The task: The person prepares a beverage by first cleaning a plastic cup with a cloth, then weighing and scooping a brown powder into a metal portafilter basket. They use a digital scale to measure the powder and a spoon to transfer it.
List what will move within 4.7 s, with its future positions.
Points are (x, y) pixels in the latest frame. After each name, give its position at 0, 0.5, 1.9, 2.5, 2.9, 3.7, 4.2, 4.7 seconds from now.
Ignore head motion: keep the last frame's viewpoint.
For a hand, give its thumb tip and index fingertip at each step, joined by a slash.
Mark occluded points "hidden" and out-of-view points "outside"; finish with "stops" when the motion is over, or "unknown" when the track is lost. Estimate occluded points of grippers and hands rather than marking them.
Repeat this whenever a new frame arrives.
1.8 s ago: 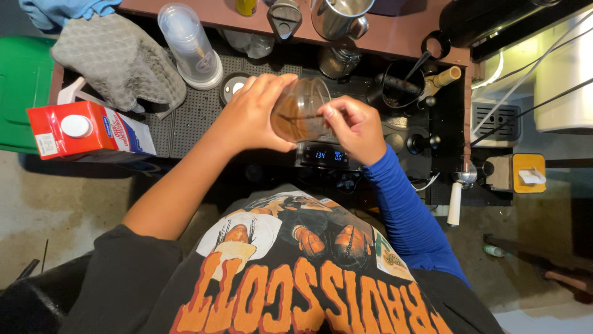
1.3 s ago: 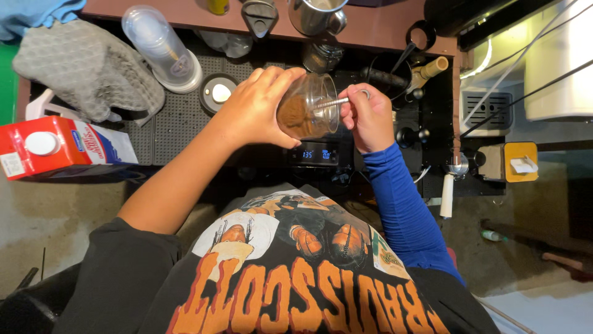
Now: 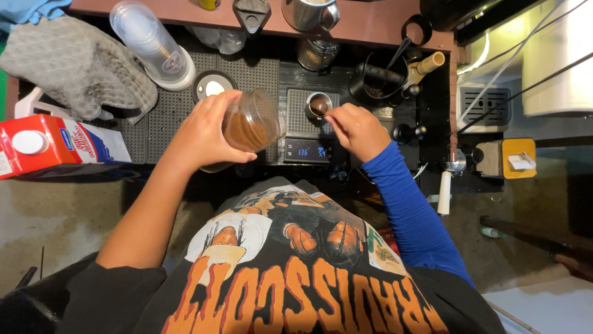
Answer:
clear jar of brown powder: (252, 122) (290, 115) (270, 126) (266, 124) (274, 123) (275, 122) (283, 126) (276, 125)
long-handled measuring spoon: (324, 110) (302, 122) (339, 104) (335, 106) (336, 107) (348, 102) (342, 106) (342, 105)
left hand: (251, 158)/(236, 92) (278, 150)/(282, 81) (262, 161)/(262, 97) (258, 159)/(257, 95) (265, 159)/(265, 95) (268, 159)/(266, 94) (274, 159)/(275, 96) (268, 161)/(268, 98)
right hand: (329, 119)/(330, 115) (324, 122)/(319, 118) (366, 95)/(363, 98) (350, 111)/(350, 114) (348, 106)/(350, 108) (384, 95)/(379, 100) (366, 102)/(363, 104) (368, 96)/(364, 101)

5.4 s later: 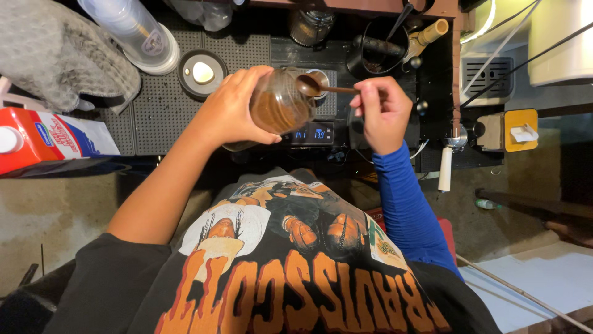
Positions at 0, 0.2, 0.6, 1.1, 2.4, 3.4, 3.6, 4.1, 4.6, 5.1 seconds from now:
clear jar of brown powder: (281, 102) (268, 101) (255, 120) (192, 134) (190, 111) (171, 95) stops
long-handled measuring spoon: (330, 89) (344, 79) (267, 126) hidden hidden hidden hidden hidden hidden hidden
round black lid with gold knob: (202, 73) (202, 73) (202, 73) (202, 73) (174, 93) (144, 79) stops
small metal dosing cup: (317, 83) (317, 83) (317, 83) (317, 83) (317, 83) (317, 83) (317, 83) (317, 83) (296, 84) (301, 79)
white-handled portafilter: (450, 153) (450, 153) (450, 153) (450, 153) (450, 153) (462, 148) (458, 145) (318, 136) (229, 123) (272, 73)
left hand: (274, 141)/(268, 70) (265, 140)/(256, 71) (250, 159)/(247, 85) (203, 168)/(174, 104) (223, 116)/(178, 79) (199, 143)/(157, 135) (273, 158)/(266, 153) (328, 143)/(329, 139) (231, 133)/(238, 135) (263, 102)/(254, 84)
right hand: (366, 85)/(359, 87) (372, 75)/(367, 78) (294, 125)/(280, 119) (208, 152)/(200, 147) (154, 119)/(142, 69) (441, 164)/(458, 168) (437, 165)/(445, 169) (347, 152)/(351, 144) (290, 95)/(305, 82) (287, 92)/(300, 72)

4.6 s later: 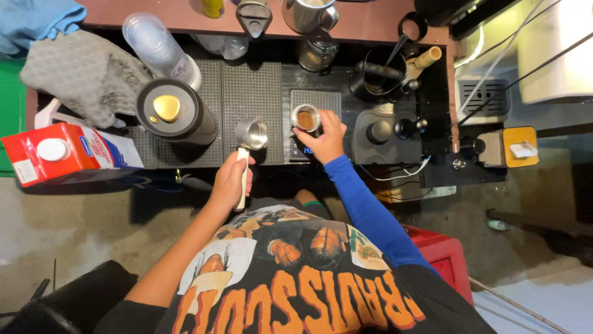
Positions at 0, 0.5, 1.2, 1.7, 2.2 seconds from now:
small metal dosing cup: (305, 119) (310, 115) (270, 135) (265, 158) (262, 150)
white-handled portafilter: (246, 153) (290, 109) (250, 165) (253, 185) (248, 172)
left hand: (245, 162)/(252, 164) (278, 135)/(270, 119) (248, 159)/(262, 178) (253, 177)/(266, 191) (254, 184)/(252, 189)
right hand: (300, 128)/(314, 118) (297, 126)/(310, 109) (273, 151)/(266, 126) (260, 170)/(260, 150) (262, 163)/(256, 142)

